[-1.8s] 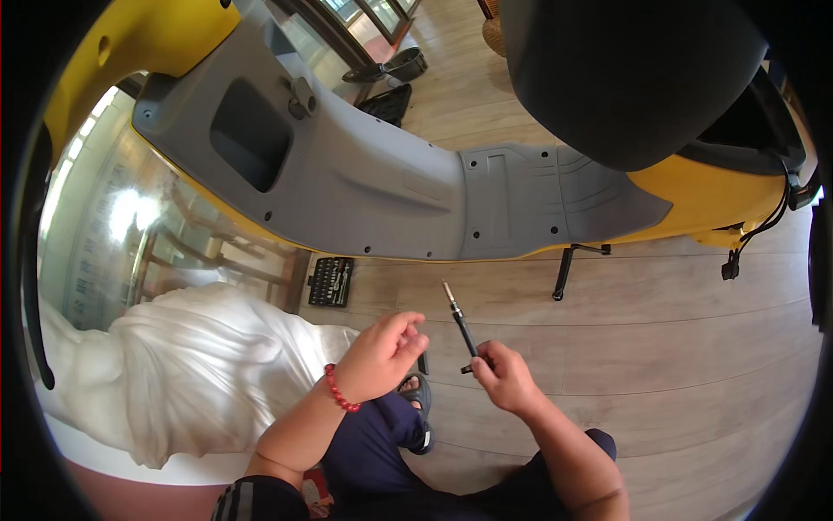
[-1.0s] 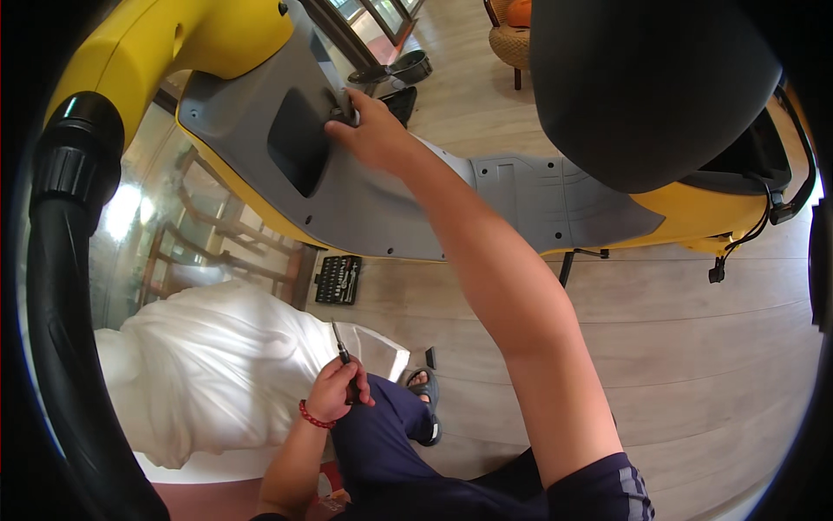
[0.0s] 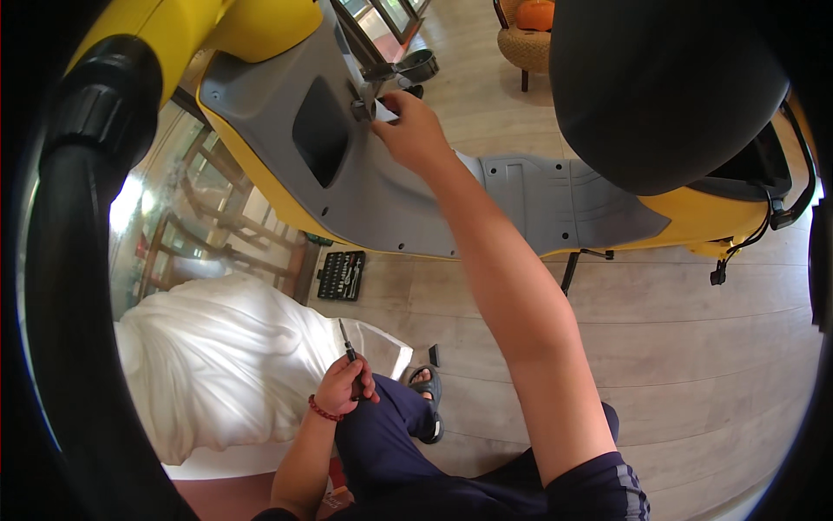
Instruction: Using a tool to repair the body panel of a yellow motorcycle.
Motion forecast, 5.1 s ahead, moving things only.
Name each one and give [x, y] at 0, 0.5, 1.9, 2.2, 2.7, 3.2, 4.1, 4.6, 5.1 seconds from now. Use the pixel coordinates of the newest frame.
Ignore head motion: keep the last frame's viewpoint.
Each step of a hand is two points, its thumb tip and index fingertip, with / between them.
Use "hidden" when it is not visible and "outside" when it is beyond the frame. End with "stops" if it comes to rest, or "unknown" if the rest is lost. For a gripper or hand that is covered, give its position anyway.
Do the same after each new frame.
black-handled screwdriver: [351, 357] [366, 345] [383, 356] [382, 421] outside hidden hidden hidden hidden
left hand: [357, 361]/[363, 369] [371, 346]/[377, 353] [392, 359]/[396, 366] [390, 422]/[402, 443] outside [271, 158]/[280, 152] [281, 141]/[292, 154] [249, 91]/[271, 52] [273, 73]/[282, 40]
right hand: [377, 116]/[388, 98] [577, 2]/outside [163, 301]/[114, 160] [506, 444]/[542, 389] outside unknown

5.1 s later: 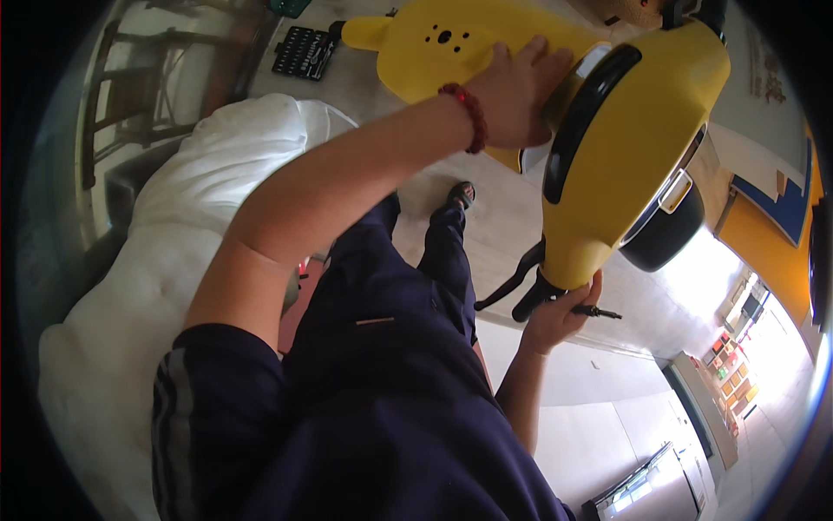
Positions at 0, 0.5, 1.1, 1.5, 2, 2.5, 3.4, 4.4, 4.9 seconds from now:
black-handled screwdriver: [587, 310] [587, 311] [588, 310] [591, 307] [611, 307] [618, 319] [641, 342] [676, 348] [714, 310]
left hand: [551, 124]/[568, 68] [523, 155]/[544, 74] [520, 158]/[533, 75] [512, 157]/[529, 75] [479, 142]/[471, 84] [461, 136]/[469, 117] [423, 237]/[423, 243] [637, 208]/[627, 203] [648, 232]/[643, 220]
right hand: [589, 290]/[593, 271] [588, 289]/[593, 266] [593, 289]/[599, 267] [590, 284]/[594, 260] [609, 289]/[608, 263] [613, 308]/[605, 293] [635, 341]/[630, 336] [675, 346]/[671, 342] [712, 309]/[709, 307]

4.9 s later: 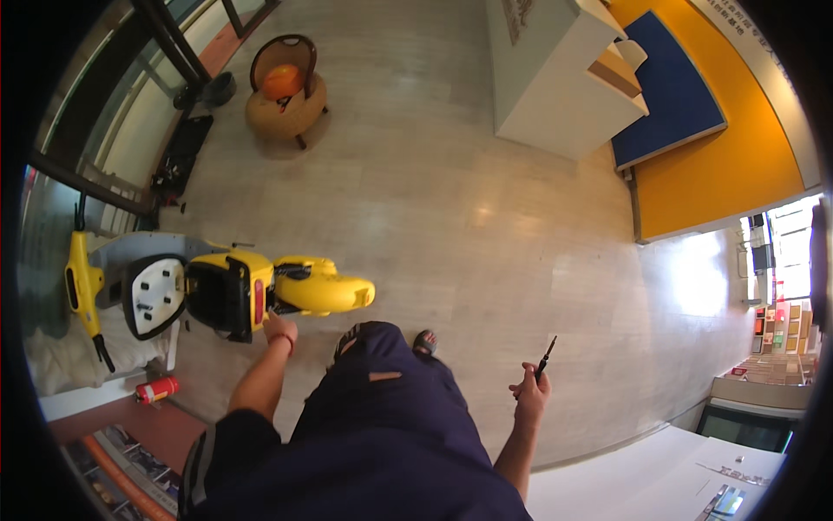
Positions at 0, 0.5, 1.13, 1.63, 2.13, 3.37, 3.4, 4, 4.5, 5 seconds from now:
black-handled screwdriver: [541, 365] [520, 255] [446, 109] [331, 49] [251, 74] [152, 131] [150, 133] [128, 155] [123, 166] [118, 170]
left hand: [286, 322]/[274, 313] [338, 348]/[334, 356] [348, 220]/[350, 222] [354, 272]/[359, 275] [329, 252]/[333, 257] [167, 169]/[170, 172] [161, 165]/[164, 168] [122, 162]/[121, 161] unknown
right hand: [527, 367]/[522, 366] [515, 258]/[510, 265] [443, 113]/[442, 121] [331, 54]/[333, 60] [250, 79]/[254, 84] [154, 127]/[158, 129] [153, 130]/[156, 131] [133, 156]/[138, 155] [123, 163]/[128, 161] [119, 167]/[123, 165]

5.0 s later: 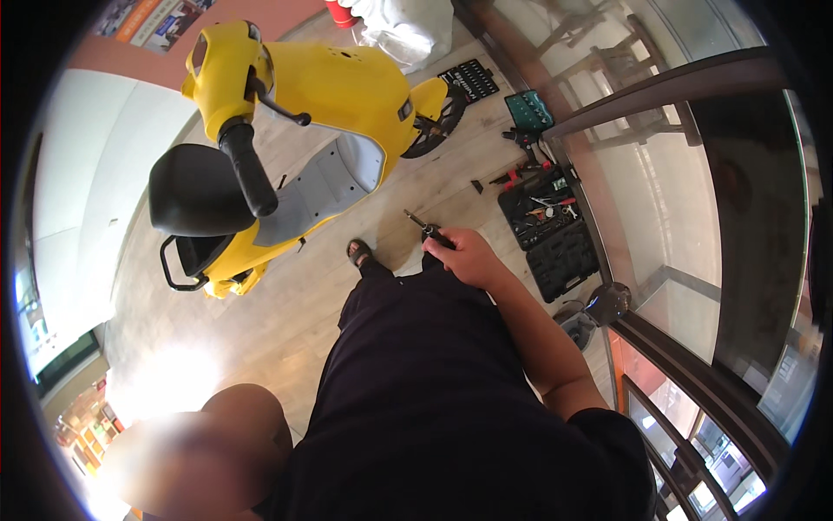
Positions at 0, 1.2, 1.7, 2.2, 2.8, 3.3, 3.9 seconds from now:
black-handled screwdriver: [435, 233] [483, 206] [479, 206] [479, 207] [484, 217] [484, 224] [388, 262]
right hand: [429, 245]/[431, 251] [475, 217]/[472, 223] [471, 219]/[469, 224] [474, 220]/[472, 226] [479, 228]/[480, 235] [480, 235]/[488, 244] [393, 274]/[403, 269]

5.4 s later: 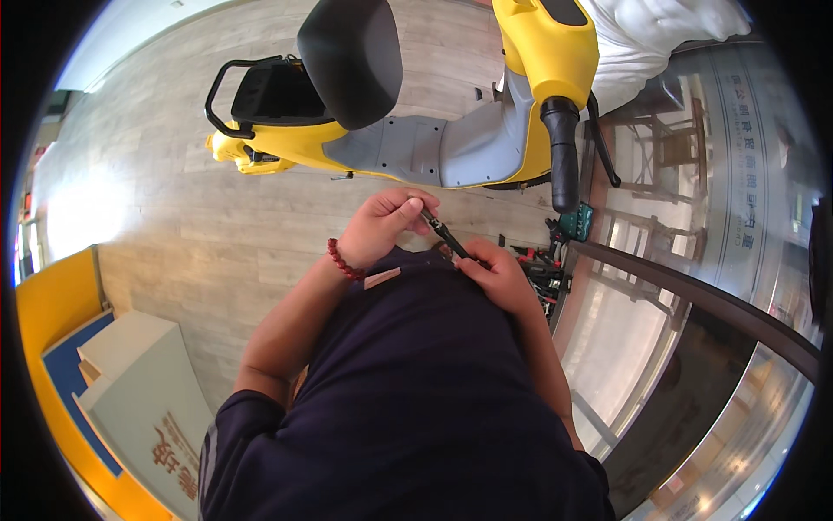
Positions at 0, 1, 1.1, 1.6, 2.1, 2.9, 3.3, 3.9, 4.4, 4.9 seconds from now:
black-handled screwdriver: [444, 233] [435, 242] [437, 246] [445, 216] [373, 209] [348, 205] [331, 199] [335, 171] [237, 153] [150, 172]
black motorcycle seat: [350, 59] [350, 59] [350, 59] [354, 49] [354, 49] [310, 92] [306, 94] [292, 84] stops
left hand: [416, 201]/[436, 206] [413, 211]/[427, 217] [417, 222]/[429, 222] [331, 45]/[324, 24] [329, 33]/[313, 18] [246, 79]/[249, 89] [244, 81]/[244, 94] [213, 175]/[212, 170] [174, 203]/[180, 201] [140, 149]/[150, 146]
right hand: [460, 264]/[464, 265] [437, 260]/[433, 262] [434, 260]/[432, 263] [433, 225]/[433, 236] [359, 215]/[357, 225] [332, 209]/[331, 220] [317, 204]/[314, 215] [324, 178]/[320, 187] [230, 164]/[223, 167] [145, 182]/[145, 188]

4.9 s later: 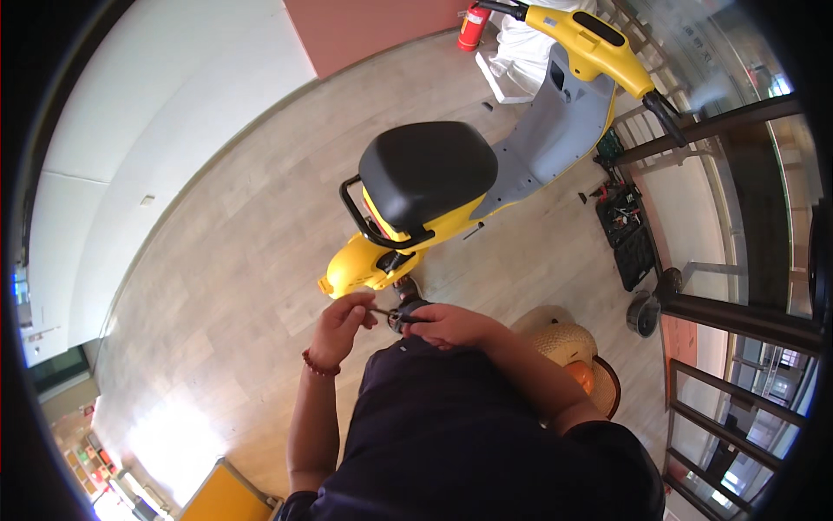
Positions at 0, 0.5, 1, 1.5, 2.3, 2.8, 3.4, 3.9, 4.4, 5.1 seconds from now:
black-handled screwdriver: [402, 318] [290, 298] [203, 283] [203, 195] [308, 49] [395, 39] [393, 51] [402, 51] [479, 103] [542, 122]
left hand: [357, 309]/[366, 299] [259, 294]/[264, 291] [183, 272]/[190, 274] [192, 177]/[198, 182] [313, 27]/[316, 34] [405, 22]/[409, 31] [413, 21]/[411, 28] [438, 22]/[436, 27] [475, 58]/[473, 63] [540, 96]/[541, 104]
right hand: [411, 328]/[407, 336] [307, 300]/[303, 310] [210, 285]/[209, 293] [209, 199]/[203, 206] [306, 59]/[299, 60] [385, 48]/[380, 45] [380, 51]/[384, 46] [389, 50]/[393, 47] [469, 101]/[474, 100] [532, 125]/[535, 123]

